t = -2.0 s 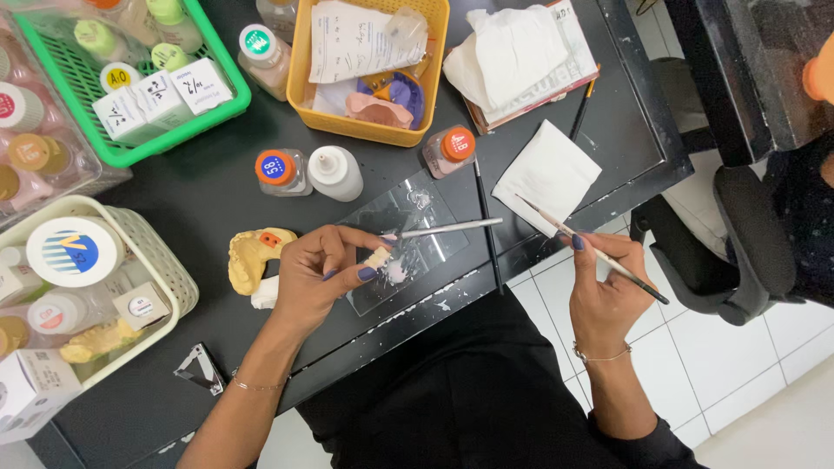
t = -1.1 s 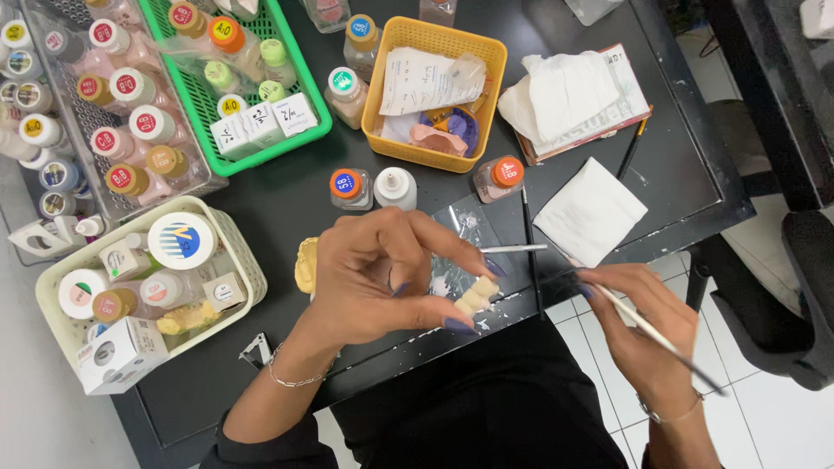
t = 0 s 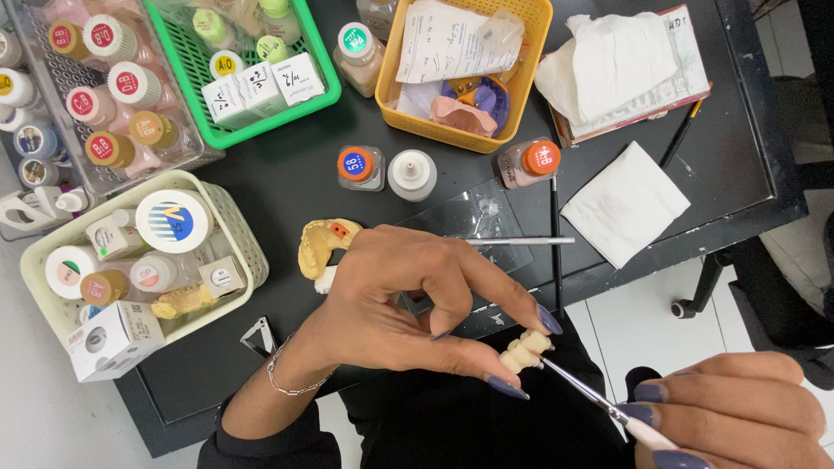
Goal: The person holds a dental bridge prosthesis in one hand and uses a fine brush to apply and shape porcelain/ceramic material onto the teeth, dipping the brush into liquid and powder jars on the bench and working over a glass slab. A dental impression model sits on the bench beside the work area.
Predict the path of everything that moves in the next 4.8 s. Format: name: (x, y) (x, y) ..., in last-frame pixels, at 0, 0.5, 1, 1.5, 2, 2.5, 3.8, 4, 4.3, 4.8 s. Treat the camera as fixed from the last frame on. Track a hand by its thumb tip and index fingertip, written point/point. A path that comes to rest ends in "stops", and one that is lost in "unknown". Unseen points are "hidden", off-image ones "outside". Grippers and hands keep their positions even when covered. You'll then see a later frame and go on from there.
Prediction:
left hand: (503, 371)/(415, 328) (502, 365)/(423, 322) (502, 365)/(422, 327) (501, 363)/(422, 324) (501, 362)/(427, 321) (503, 364)/(426, 321) (507, 368)/(434, 327) (505, 367)/(432, 326) stops
right hand: (627, 426)/(648, 435) (650, 458)/(654, 434) (646, 430)/(656, 414) (654, 426)/(672, 420) (647, 435)/(668, 422) (661, 447)/(667, 433) (644, 434)/(658, 429) (635, 437)/(649, 433) (681, 435)/(685, 433) (655, 450)/(666, 438)

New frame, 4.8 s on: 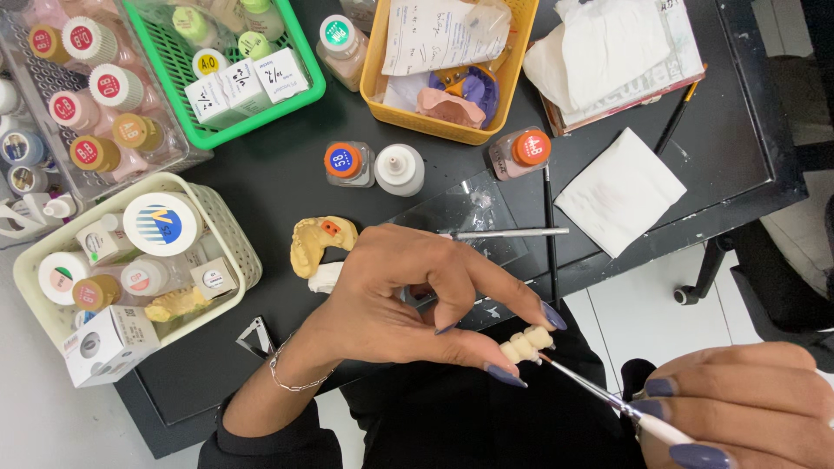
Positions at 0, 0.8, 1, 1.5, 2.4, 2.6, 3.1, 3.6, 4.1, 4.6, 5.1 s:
dental bridge prosthesis: (526, 344) (527, 347) (526, 346) (527, 344) (528, 345) (527, 345) (529, 345) (530, 344) (530, 343) (531, 318) (512, 288)
fine white-handled brush: (646, 422) (647, 417) (649, 418) (642, 416) (650, 428) (654, 432) (649, 430) (650, 429) (642, 430) (655, 433) (602, 384)
left hand: (496, 356)/(421, 318) (499, 364)/(421, 324) (498, 362)/(422, 325) (498, 357)/(425, 319) (499, 359)/(425, 319) (500, 361)/(429, 321) (504, 361)/(429, 320) (502, 360)/(428, 321) (504, 356)/(432, 321) (507, 331)/(439, 290) (497, 312)/(434, 262)
right hand: (654, 439)/(666, 426) (668, 418)/(675, 419) (668, 428)/(667, 420) (682, 419)/(692, 421) (660, 424)/(659, 419) (664, 438)/(662, 422) (638, 448)/(649, 437) (643, 435)/(649, 427) (660, 441)/(665, 436) (652, 438)/(659, 426) (614, 404)/(613, 405)

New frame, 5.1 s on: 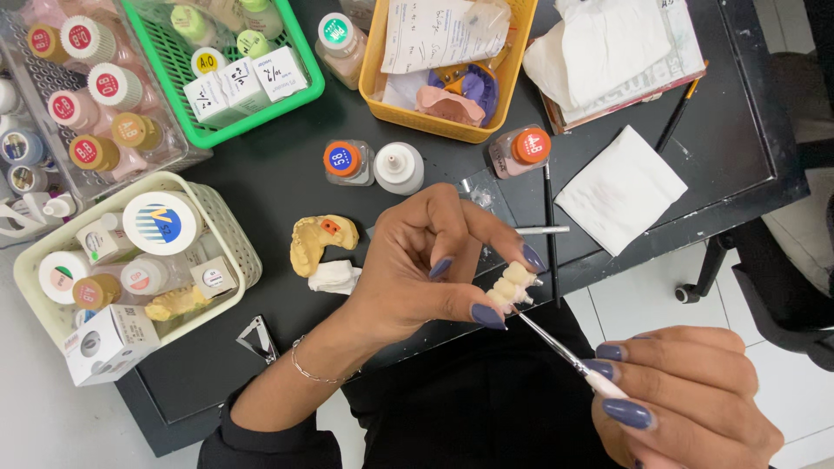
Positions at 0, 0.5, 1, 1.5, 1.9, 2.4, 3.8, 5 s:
fine white-handled brush: (602, 383) (611, 384) (610, 378) (610, 377) (612, 381) (616, 391) (643, 390) (614, 380)
left hand: (497, 311)/(434, 261) (498, 310)/(436, 262) (496, 306)/(436, 254) (493, 286)/(452, 267) (497, 306)/(450, 281) (498, 307)/(451, 282) (494, 294)/(451, 280) (500, 301)/(455, 271)
right hand: (615, 403)/(614, 404) (637, 431)/(629, 421) (657, 441)/(631, 408) (653, 431)/(632, 404) (630, 412)/(627, 403) (618, 400)/(635, 400) (687, 435)/(707, 419) (634, 420)/(624, 396)

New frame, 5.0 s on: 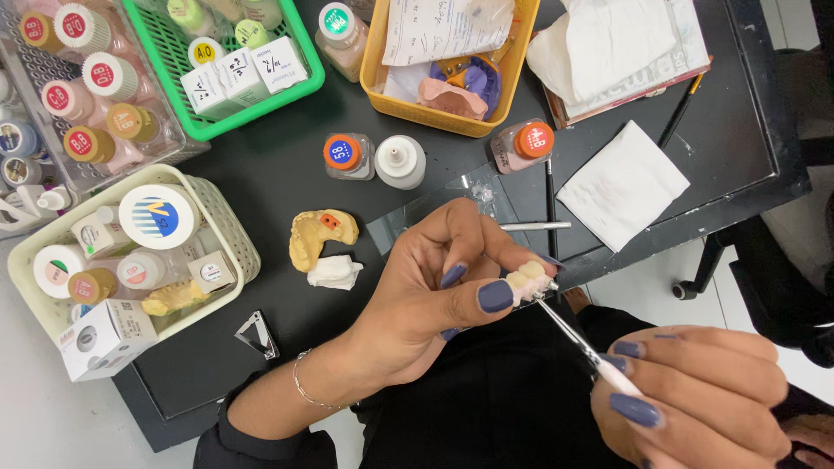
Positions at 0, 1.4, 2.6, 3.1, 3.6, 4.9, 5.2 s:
dental bridge prosthesis: (528, 281) (512, 255) (330, 240) (439, 267) (490, 343) hidden hidden
fine white-handled brush: (615, 377) (697, 256) (550, 262) (434, 139) (606, 247) (585, 241) (593, 237)
white dropper bottle: (399, 162) (399, 162) (399, 162) (400, 172) (556, 243) (531, 233) (539, 229)
left hand: (502, 297)/(456, 267) (479, 258)/(458, 237) (293, 266)/(295, 229) (420, 301)/(363, 250) (461, 353)/(404, 310) (408, 285)/(412, 242) (403, 285)/(411, 242)
right hand: (636, 416)/(625, 392) (641, 211)/(629, 226) (505, 250)/(514, 224) (407, 206)/(410, 143) (548, 269)/(576, 215) (551, 254)/(557, 212) (560, 254)/(569, 210)

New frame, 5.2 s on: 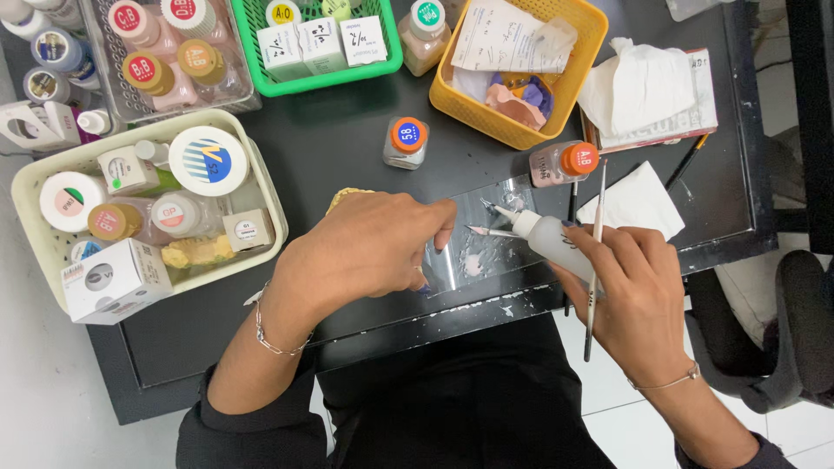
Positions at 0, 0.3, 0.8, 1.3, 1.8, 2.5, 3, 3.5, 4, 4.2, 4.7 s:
dental bridge prosthesis: hidden hidden hidden hidden hidden hidden hidden (479, 311) (550, 278) (548, 296) (553, 284)
fine white-handled brush: (596, 261) (669, 263) (508, 168) (600, 285) (564, 276) (542, 290) (562, 299) (647, 290) (658, 296) (647, 300) (668, 302)
white dropper bottle: (558, 244) (627, 241) (471, 169) (465, 158) stops
left hand: (417, 279)/(433, 238) (422, 280)/(438, 240) (418, 298)/(437, 251) (425, 302)/(445, 260) (423, 306)/(442, 263) (424, 302)/(440, 259) (421, 293)/(442, 261) (468, 329)/(474, 293) (526, 290)/(487, 244) (520, 308)/(487, 254) (519, 294)/(484, 249)
right hand: (561, 274)/(579, 233) (609, 251)/(658, 217) (455, 192)/(490, 139) (554, 248)/(549, 230) (529, 252)/(529, 236) (523, 276)/(520, 251) (542, 284)/(542, 264) (628, 268)/(630, 257) (643, 269)/(624, 267) (637, 278)/(615, 261) (644, 256)/(630, 260)

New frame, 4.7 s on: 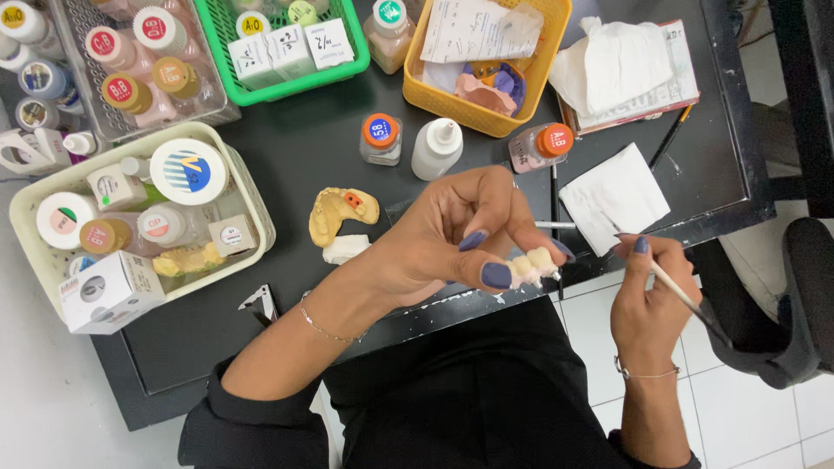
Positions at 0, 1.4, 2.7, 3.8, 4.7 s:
dental bridge prosthesis: (532, 266) (515, 239) (552, 321) (546, 276) (556, 289)
fine white-handled brush: (666, 280) (583, 288) (637, 423) (643, 409) (632, 382)
left hand: (498, 278)/(464, 237) (482, 248)/(451, 224) (523, 338)/(479, 288) (525, 273)/(502, 259) (527, 276)/(515, 273)
right hand: (638, 235)/(625, 241) (570, 281)/(549, 276) (674, 445)/(679, 435) (656, 438)/(662, 431) (629, 390)/(657, 390)

